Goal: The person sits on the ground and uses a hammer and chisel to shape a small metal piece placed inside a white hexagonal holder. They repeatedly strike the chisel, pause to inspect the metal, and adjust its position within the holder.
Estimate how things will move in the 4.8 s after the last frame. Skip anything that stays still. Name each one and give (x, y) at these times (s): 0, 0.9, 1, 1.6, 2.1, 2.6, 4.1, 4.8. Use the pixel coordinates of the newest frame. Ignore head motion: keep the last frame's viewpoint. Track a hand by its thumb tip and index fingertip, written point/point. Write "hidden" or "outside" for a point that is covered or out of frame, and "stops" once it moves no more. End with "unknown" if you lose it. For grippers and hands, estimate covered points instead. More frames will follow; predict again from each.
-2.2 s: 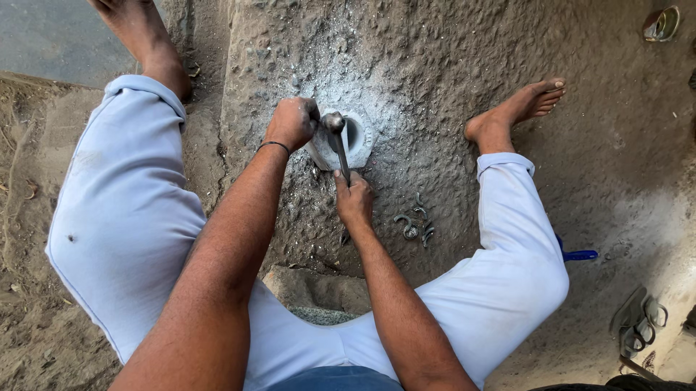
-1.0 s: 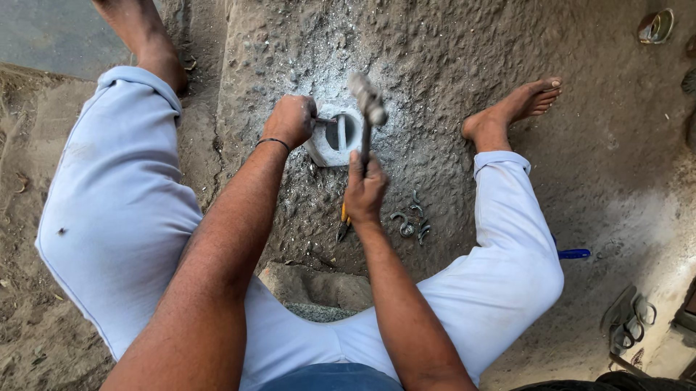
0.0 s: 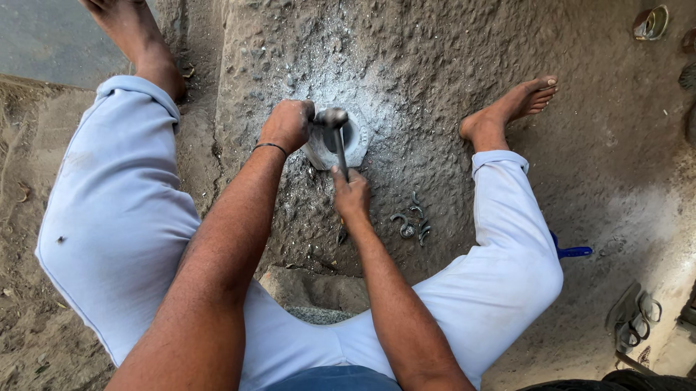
ball-peen hammer: (338, 142) (348, 131) (340, 139) (329, 157) (326, 186) stops
small curved metal strip: (316, 123) (320, 121) (319, 121) (315, 118) (355, 132) (362, 134) (349, 155) (344, 152)
left hand: (306, 121)/(312, 120) (303, 115)/(310, 113) (305, 116)/(310, 114) (301, 114)/(304, 113) (352, 130)/(348, 131) (359, 101)/(348, 82) (382, 60)/(383, 41) (364, 66)/(364, 56)
right hand: (336, 167)/(340, 185) (342, 161)/(343, 179) (339, 165)/(340, 184) (330, 178)/(336, 196) (362, 133)/(361, 134) (362, 140)/(365, 134) (350, 148)/(356, 148) (345, 154)/(352, 153)

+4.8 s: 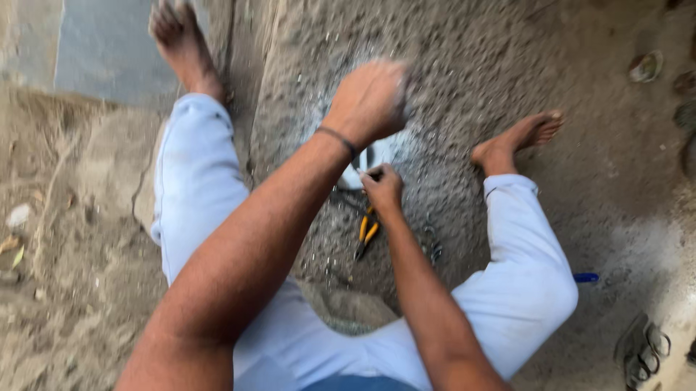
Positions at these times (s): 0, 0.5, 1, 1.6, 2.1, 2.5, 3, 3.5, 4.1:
small curved metal strip: (363, 173) (412, 128) (424, 132) (421, 139) (395, 146) (361, 175) (369, 166) (378, 161) (373, 168)
left hand: (394, 97)/(394, 89) (399, 127)/(408, 119) (411, 128)/(416, 122) (411, 132)/(412, 132) (410, 84)/(410, 85) (414, 87)/(408, 85) (408, 88)/(405, 87) (406, 95)/(402, 92) (402, 93)/(404, 92)
right hand: (364, 175)/(371, 174) (417, 138)/(414, 129) (435, 135)/(436, 129) (425, 137)/(431, 135) (403, 148)/(404, 142) (370, 171)/(375, 172) (367, 171)/(373, 169) (382, 165)/(388, 164) (379, 163)/(384, 160)

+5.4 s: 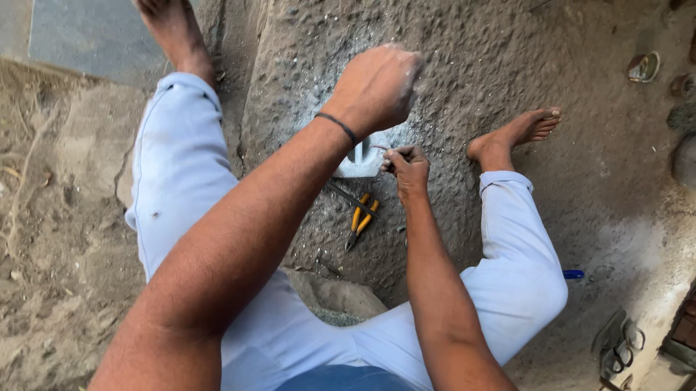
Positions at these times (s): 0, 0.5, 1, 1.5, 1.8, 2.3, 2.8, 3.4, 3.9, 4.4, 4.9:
small curved metal strip: (383, 149) (376, 162) (383, 155) (378, 163) (381, 158) (390, 143) (412, 113) (422, 115) (425, 124) (427, 123) (392, 134)
left hand: (401, 84)/(404, 81) (391, 82)/(399, 80) (391, 91)/(392, 88) (391, 96)/(389, 92) (383, 94)/(389, 93) (379, 90)/(387, 90) (405, 113)/(414, 105) (414, 119)/(418, 111) (422, 123)/(417, 121) (432, 109)/(426, 119) (417, 73)/(408, 72)
right hand: (386, 156)/(392, 155) (384, 157)/(390, 157) (382, 160)/(388, 159) (385, 160)/(391, 158) (381, 162)/(386, 161) (398, 149)/(403, 149) (420, 124)/(419, 119) (433, 122)/(431, 119) (437, 120)/(432, 126) (444, 121)/(433, 127) (398, 140)/(403, 136)

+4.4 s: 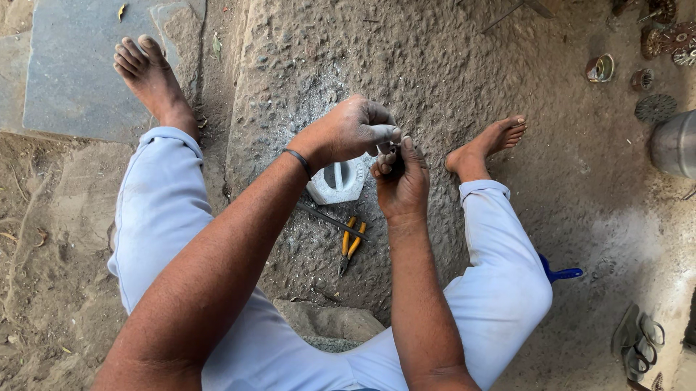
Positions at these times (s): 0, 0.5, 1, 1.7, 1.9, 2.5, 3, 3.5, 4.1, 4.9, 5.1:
small curved metal strip: (394, 144) (366, 158) (368, 192) (367, 189) (367, 188) (367, 185) (381, 139) (371, 142) (360, 177) (355, 184) (355, 185)
left hand: (395, 131)/(392, 141) (377, 101)/(370, 101) (380, 100)/(370, 100) (373, 110)/(369, 98) (376, 108)/(370, 102) (372, 111)/(368, 110) (380, 134)/(381, 131) (370, 140)/(367, 132) (358, 137)/(352, 129) stops
right hand: (410, 140)/(401, 147) (372, 162)/(377, 159) (367, 183)/(369, 182) (366, 177)/(368, 176) (368, 173)/(370, 174) (369, 169)/(372, 169) (383, 144)/(382, 141) (376, 149)/(376, 150) (363, 172)/(366, 176) (359, 179)/(362, 180) (361, 180)/(365, 181)

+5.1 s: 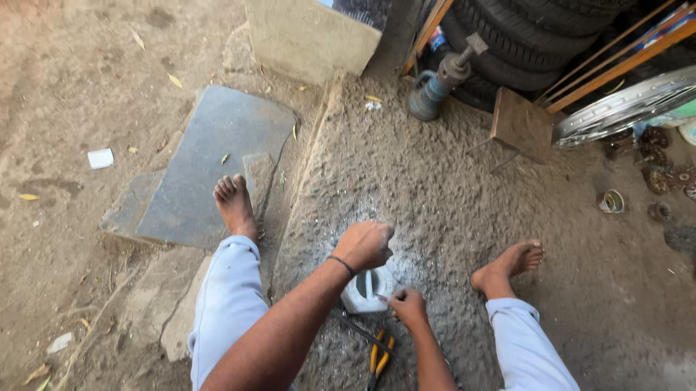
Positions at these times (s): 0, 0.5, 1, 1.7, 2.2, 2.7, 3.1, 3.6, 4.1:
small curved metal strip: (384, 299) (385, 286) (391, 272) (402, 249) (403, 250) (414, 252) (424, 253) (439, 255) (463, 256)
left hand: (386, 248)/(382, 243) (386, 250)/(381, 246) (389, 247)/(383, 242) (388, 256)/(386, 251) (391, 242)/(392, 243) (370, 234)/(369, 228) (377, 247)/(374, 239) (380, 246)/(381, 240) (389, 262)/(389, 250)
right hand: (390, 293)/(394, 295) (389, 292)/(394, 294) (387, 294)/(390, 296) (409, 255)/(415, 255) (405, 256)/(405, 250) (408, 274)/(418, 278) (381, 309)/(386, 305) (437, 266)/(435, 262) (461, 261)/(461, 252)

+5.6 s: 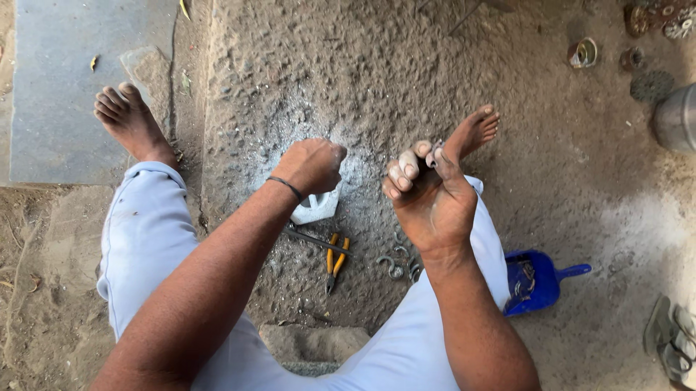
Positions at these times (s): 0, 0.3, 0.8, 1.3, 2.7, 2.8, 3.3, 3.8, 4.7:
small curved metal strip: (434, 153) (432, 154) (426, 159) (429, 168) (438, 151) (435, 151) (537, 194) hidden hidden
left hand: (329, 167)/(331, 173) (327, 165)/(332, 169) (325, 166)/(330, 173) (323, 171)/(326, 172) (321, 170)/(326, 174) (322, 171)/(327, 172) (304, 180)/(308, 155) (261, 200)/(259, 184) (267, 210)/(263, 193)
right hand: (443, 153)/(425, 157) (441, 154)/(424, 160) (421, 160)/(431, 153) (419, 167)/(435, 161) (434, 164)/(424, 159) (430, 161)/(423, 166) (631, 177)/(589, 183) (431, 280)/(427, 287) unknown

